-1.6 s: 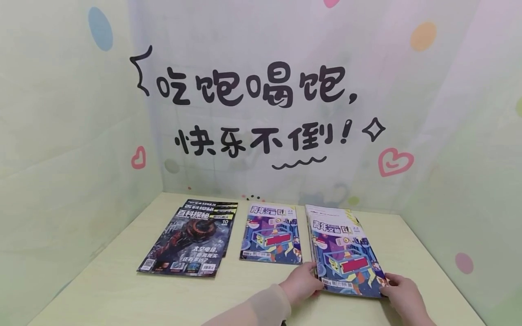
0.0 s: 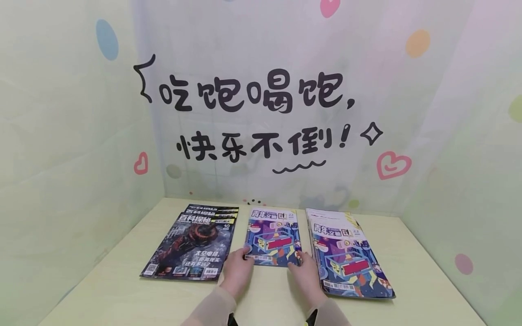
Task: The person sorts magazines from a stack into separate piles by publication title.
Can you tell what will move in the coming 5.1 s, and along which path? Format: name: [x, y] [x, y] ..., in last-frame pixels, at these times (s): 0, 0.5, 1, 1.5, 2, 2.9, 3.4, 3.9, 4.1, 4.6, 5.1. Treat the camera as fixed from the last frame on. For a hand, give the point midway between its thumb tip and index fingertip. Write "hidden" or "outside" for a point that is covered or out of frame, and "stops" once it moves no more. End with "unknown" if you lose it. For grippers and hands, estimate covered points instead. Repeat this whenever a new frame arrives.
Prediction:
purple cartoon-cover magazine: [272, 235] [273, 235] [272, 238] [272, 238] [270, 238] [271, 244] [271, 246] [272, 241] [272, 236] [287, 238] [324, 244]
left hand: [243, 251] [244, 254] [236, 253] [237, 252] [235, 257] [235, 258] [234, 259] [234, 257] [234, 255] [251, 256] [287, 260]
right hand: [285, 255] [284, 258] [284, 259] [285, 259] [289, 257] [291, 261] [292, 263] [291, 260] [293, 258] [312, 258] [350, 267]

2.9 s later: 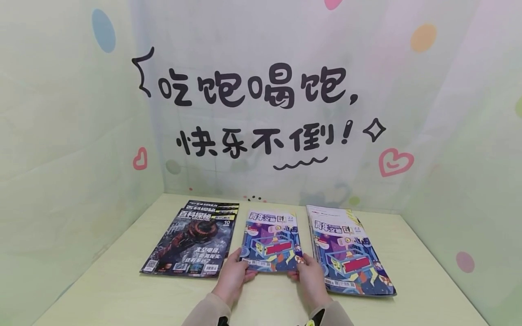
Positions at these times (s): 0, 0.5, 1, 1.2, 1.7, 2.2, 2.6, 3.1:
purple cartoon-cover magazine: [272, 241] [272, 243] [272, 238] [273, 233] [288, 235] [325, 241] [345, 247] [351, 261]
left hand: [235, 255] [234, 256] [234, 253] [235, 252] [251, 253] [288, 257] [311, 263] [320, 278]
right hand: [292, 258] [292, 260] [292, 257] [293, 255] [313, 255] [351, 264] [375, 271] [380, 282]

